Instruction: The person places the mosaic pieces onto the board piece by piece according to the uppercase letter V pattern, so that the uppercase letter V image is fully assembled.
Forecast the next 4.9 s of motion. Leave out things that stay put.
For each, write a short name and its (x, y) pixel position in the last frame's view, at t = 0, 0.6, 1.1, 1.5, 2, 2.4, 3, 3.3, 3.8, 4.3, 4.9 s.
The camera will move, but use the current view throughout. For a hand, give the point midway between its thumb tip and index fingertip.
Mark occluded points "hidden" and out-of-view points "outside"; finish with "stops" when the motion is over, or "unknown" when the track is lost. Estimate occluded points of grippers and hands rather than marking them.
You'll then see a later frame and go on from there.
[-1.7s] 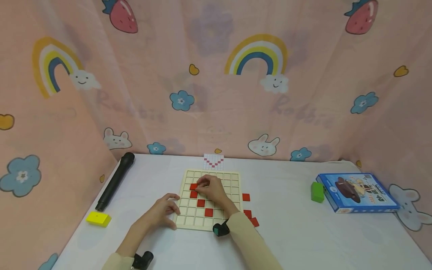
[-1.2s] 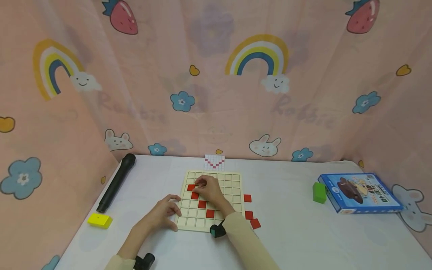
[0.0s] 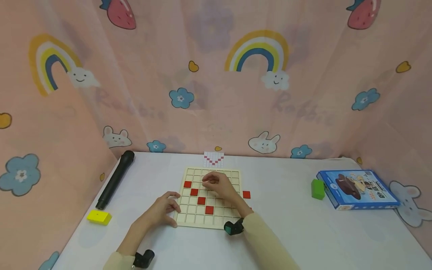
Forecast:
red square mosaic tile: (254, 220) (254, 220) (254, 220) (254, 220) (254, 220) (254, 220) (256, 214) (252, 210) (244, 206) (232, 202) (223, 201)
right hand: (210, 181) (247, 190) (260, 208) (261, 215) (262, 217) (262, 217) (264, 212) (262, 209) (252, 205) (241, 201) (231, 200)

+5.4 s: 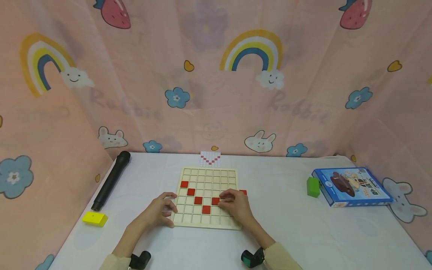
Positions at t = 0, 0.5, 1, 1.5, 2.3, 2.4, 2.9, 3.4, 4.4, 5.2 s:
red square mosaic tile: (244, 211) (244, 211) (245, 209) (248, 200) (240, 192) (239, 191) (234, 191) (230, 192) (225, 194) (225, 194)
right hand: (225, 199) (246, 198) (253, 208) (257, 198) (248, 191) (248, 191) (242, 190) (237, 191) (238, 190) (252, 190)

